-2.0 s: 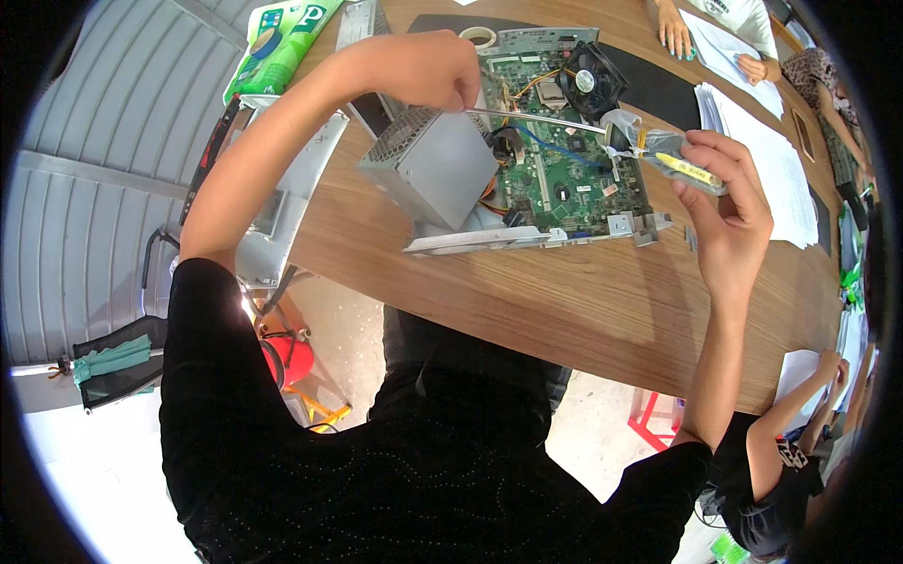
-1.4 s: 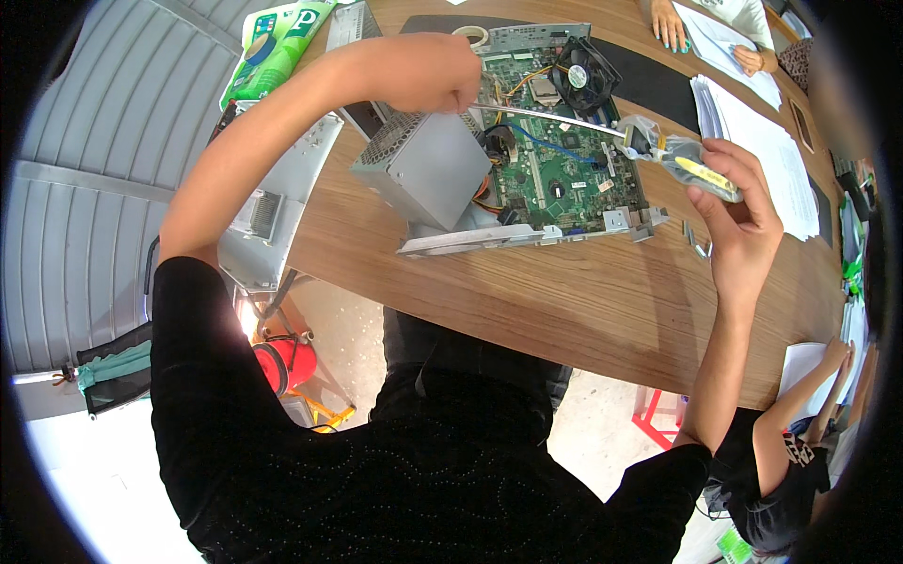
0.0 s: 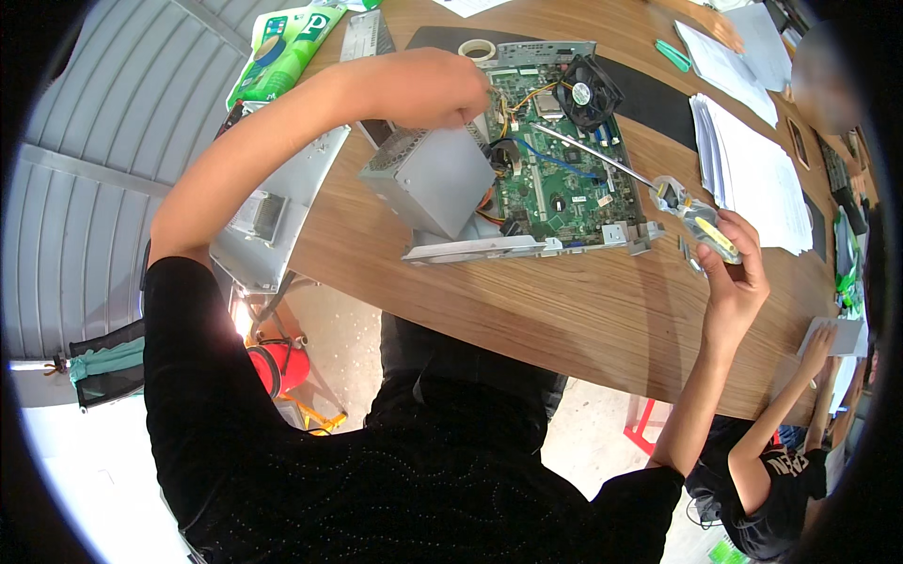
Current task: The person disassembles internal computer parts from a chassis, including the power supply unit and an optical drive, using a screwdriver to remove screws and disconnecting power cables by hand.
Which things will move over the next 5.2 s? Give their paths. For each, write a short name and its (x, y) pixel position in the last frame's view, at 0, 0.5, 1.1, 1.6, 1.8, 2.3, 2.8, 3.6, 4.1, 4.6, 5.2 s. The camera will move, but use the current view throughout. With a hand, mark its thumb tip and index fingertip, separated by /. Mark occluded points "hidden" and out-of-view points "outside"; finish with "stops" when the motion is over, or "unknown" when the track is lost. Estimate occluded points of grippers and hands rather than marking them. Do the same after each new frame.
yellow and gray screwdriver: (660, 189) (656, 196) (596, 323) (581, 286) (554, 287) stops
gray power supply unit: (430, 178) (430, 178) (430, 178) (430, 178) (430, 178) (441, 179) (453, 173) (527, 158) (559, 133) (543, 152) (575, 166)
metal power supply cover with yellow label: (442, 186) (442, 186) (442, 186) (442, 186) (442, 186) (446, 203) (458, 199) (509, 163) (548, 121) (535, 147) (575, 166)
left hand: (453, 118)/(446, 113) (472, 122)/(467, 109) (287, 161)/(288, 160) (297, 150)/(298, 138) (361, 181)/(361, 151) (415, 209)/(446, 122) (435, 209)/(470, 104) (506, 203)/(483, 88) (485, 152)/(464, 116) (482, 118)/(493, 129) (512, 160)/(518, 142)
right hand: (702, 245)/(718, 221) (702, 251)/(715, 229) (645, 340)/(656, 319) (631, 301)/(636, 285) (550, 256)/(563, 210) (448, 226)/(491, 117) (475, 223)/(486, 104) (555, 195)/(567, 112) (629, 147)/(591, 124) (608, 186)/(595, 156) (652, 159)/(657, 148)

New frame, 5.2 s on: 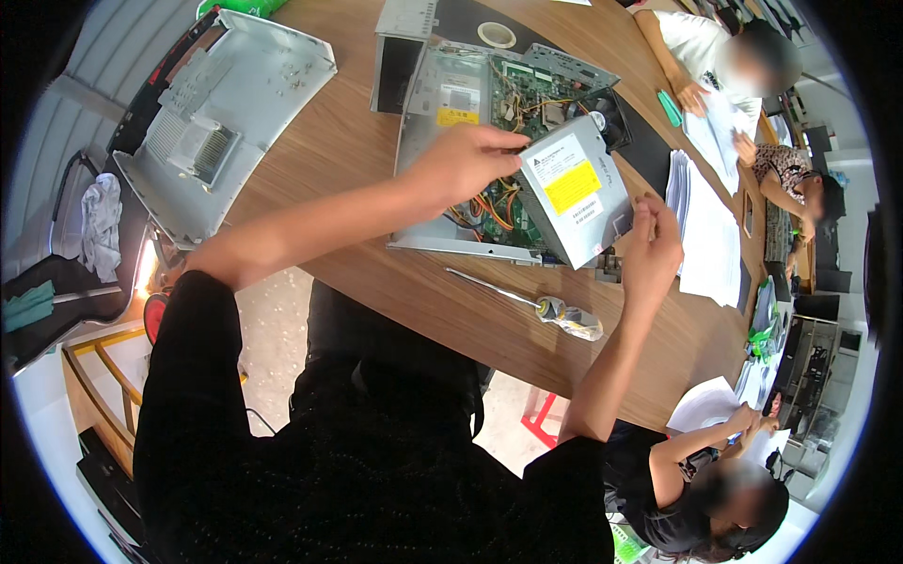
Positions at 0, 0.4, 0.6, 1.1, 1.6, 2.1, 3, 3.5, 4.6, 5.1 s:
gray power supply unit: (576, 190) (580, 207) (593, 208) (585, 202) (558, 171) (550, 181) (552, 176) (551, 218) (553, 238) (558, 241)
metal power supply cover with yellow label: (573, 189) (583, 207) (600, 221) (588, 209) (561, 181) (550, 191) (527, 193) (486, 210) (521, 213) (515, 220)
left hand: (521, 165)/(524, 146) (535, 182)/(548, 156) (541, 179)/(554, 152) (551, 211)/(583, 141) (570, 150)/(551, 157) (571, 124)/(584, 127) (510, 142)/(534, 96) (500, 236)/(523, 197) (490, 263)/(512, 208) (485, 269)/(512, 217)
right hand: (643, 206)/(647, 196) (589, 124)/(584, 131) (629, 150)/(618, 132) (613, 128)/(610, 123) (530, 199)/(603, 133) (520, 212)/(576, 150) (571, 199)/(601, 141) (579, 263)/(601, 200) (585, 188)/(582, 182) (594, 183)/(607, 182)

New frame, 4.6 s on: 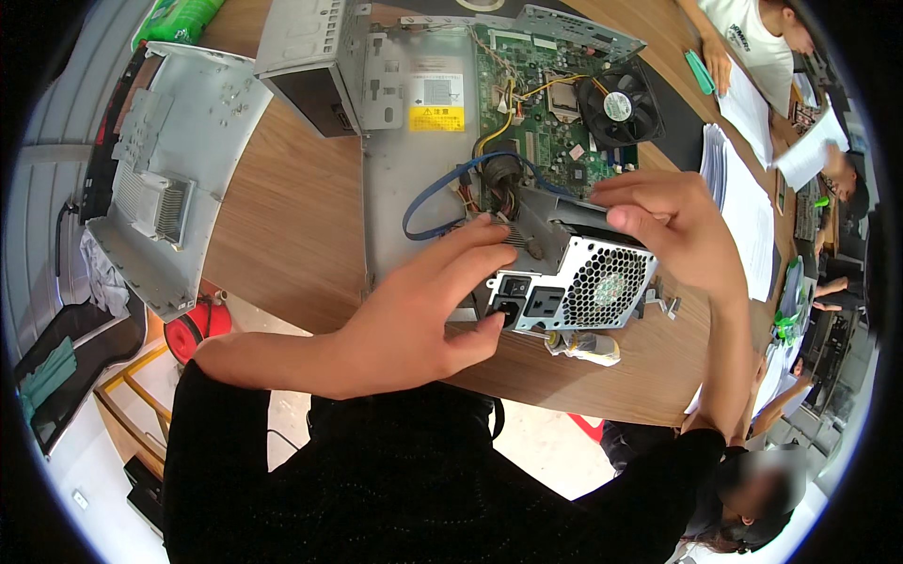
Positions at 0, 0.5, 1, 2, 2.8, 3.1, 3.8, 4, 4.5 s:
gray power supply unit: (564, 268) (569, 270) (577, 272) (449, 131) (423, 150) (419, 165) (442, 182) (445, 179) (474, 180)
metal power supply cover with yellow label: (525, 237) (516, 244) (518, 239) (424, 170) (406, 206) (442, 229) (415, 248) (423, 243) (428, 234)
left hand: (485, 320)/(509, 255) (479, 328)/(509, 271) (467, 317)/(522, 260) (393, 149)/(387, 83) (294, 149)/(348, 107) (304, 145)/(333, 100) (357, 218)/(362, 133) (390, 239)/(356, 149) (391, 246)/(362, 193)
right hand: (606, 217)/(603, 201) (618, 207)/(634, 203) (604, 223)/(625, 217) (567, 202)/(546, 163) (489, 211)/(517, 133) (535, 187)/(501, 154) (503, 133)/(453, 123) (504, 133)/(462, 126) (549, 122)/(509, 117)

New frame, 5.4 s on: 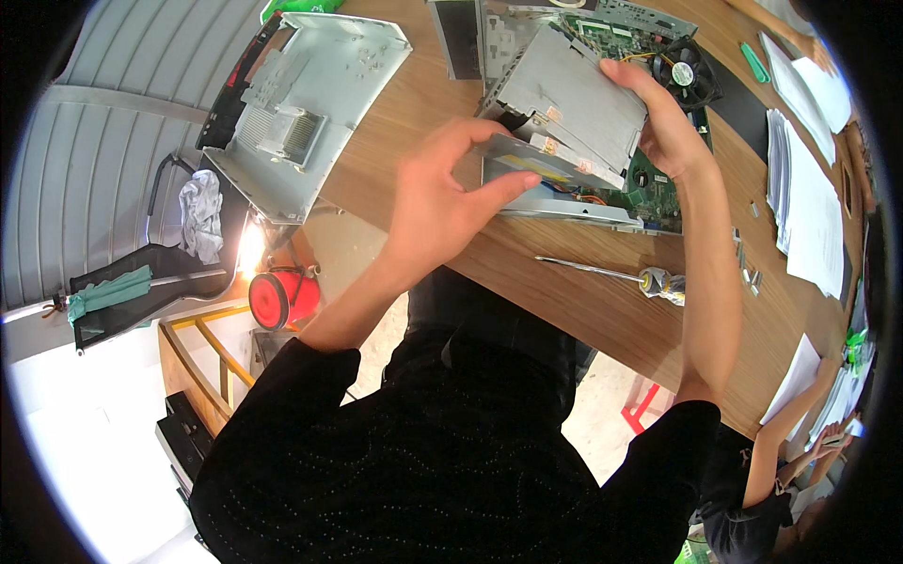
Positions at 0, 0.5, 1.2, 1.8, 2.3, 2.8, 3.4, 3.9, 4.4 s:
gray power supply unit: (567, 107) (558, 97) (588, 114) (584, 115) (610, 127) (638, 127) (691, 148) (721, 160) (719, 165)
metal power supply cover with yellow label: (545, 164) (541, 157) (588, 178) (538, 153) (561, 159) (610, 162) (666, 194) (688, 215) (693, 213)
left hand: (528, 181)/(502, 136) (506, 117)/(498, 121) (601, 189)/(590, 172) (656, 200)/(640, 177) (672, 222)/(657, 198) (683, 273)/(685, 252) (703, 313)/(723, 265) (724, 333)/(755, 293) (725, 333)/(758, 269)
right hand: (604, 60)/(583, 74) (596, 59)/(563, 71) (633, 171)/(612, 89) (549, 108)/(552, 64) (548, 104)/(556, 77) (658, 99)/(641, 54) (741, 133)/(725, 78) (746, 113)/(753, 84) (745, 125)/(756, 89)

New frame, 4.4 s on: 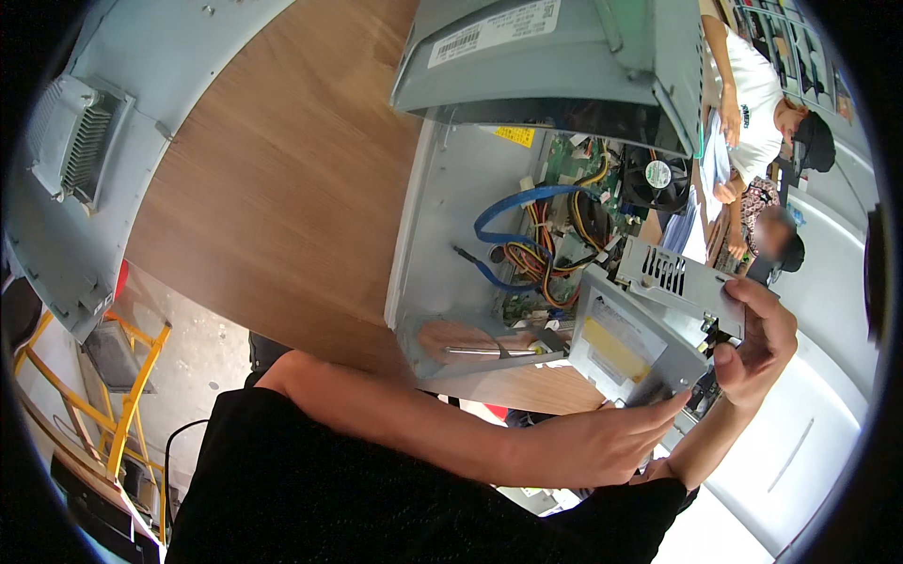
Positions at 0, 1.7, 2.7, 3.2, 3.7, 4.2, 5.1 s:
gray power supply unit: (663, 317) (631, 256) (651, 136) (677, 151) (664, 149) (647, 162) (665, 200)
metal power supply cover with yellow label: (621, 345) (631, 256) (638, 127) (668, 146) (654, 145) (636, 168) (617, 205)
left hand: (618, 441)/(655, 404) (680, 222)/(613, 216) (572, 86)/(553, 118) (654, 202)/(684, 42) (651, 176)/(647, 17) (681, 180)/(645, 25) (599, 263)/(689, 134)
right hand: (717, 351)/(735, 286) (680, 270)/(652, 254) (691, 192)/(713, 157) (689, 187)/(686, 152) (727, 185)/(725, 146) (696, 186)/(695, 148) (689, 227)/(672, 190)

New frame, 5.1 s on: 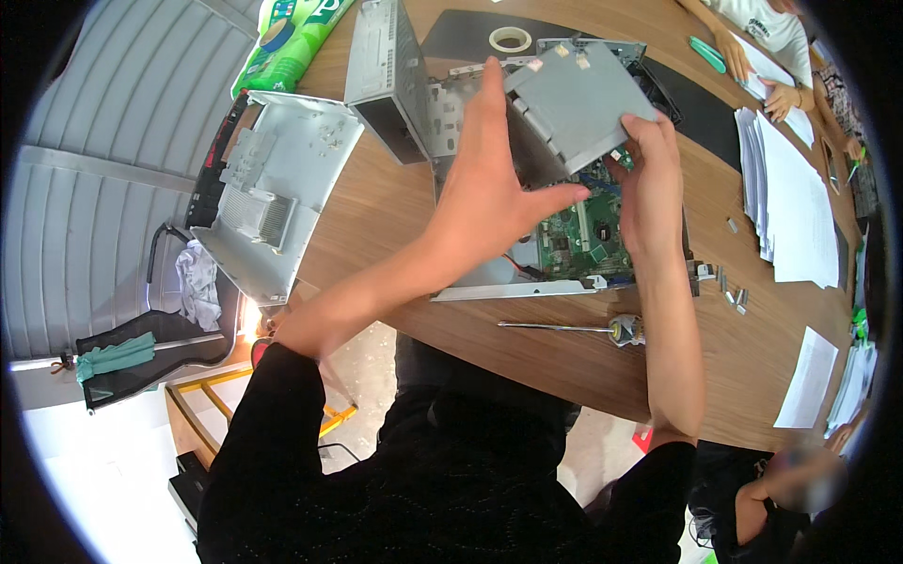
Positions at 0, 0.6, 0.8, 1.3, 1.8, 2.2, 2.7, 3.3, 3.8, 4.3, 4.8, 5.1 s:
gray power supply unit: (578, 110) (546, 179) (538, 205) (565, 225) (572, 203) (585, 180) (626, 153) (631, 116) (620, 162) (569, 202) (501, 213) (501, 213)
metal power supply cover with yellow label: (539, 141) (530, 163) (524, 198) (551, 230) (517, 175) (503, 181) (530, 216) (508, 231) (323, 253) (310, 310) (371, 284) (331, 296)
left hand: (572, 194)/(489, 65) (490, 261)/(503, 194) (507, 273)/(526, 159) (535, 264)/(598, 202) (535, 197)/(558, 118) (521, 194)/(546, 115) (514, 191)/(562, 112) (423, 214)/(473, 141) (259, 243)/(262, 233) (275, 285)/(267, 267) (299, 278)/(301, 256) (276, 310)/(278, 298)
right hand: (633, 111)/(629, 104) (592, 222)/(612, 134) (558, 293)/(596, 151) (557, 279)/(591, 140) (590, 158)/(589, 121) (606, 114)/(592, 121) (668, 98)/(656, 100) (670, 68)/(646, 85) (678, 129)/(652, 127) (595, 268)/(635, 168) (469, 329)/(471, 245) (395, 324)/(416, 234)

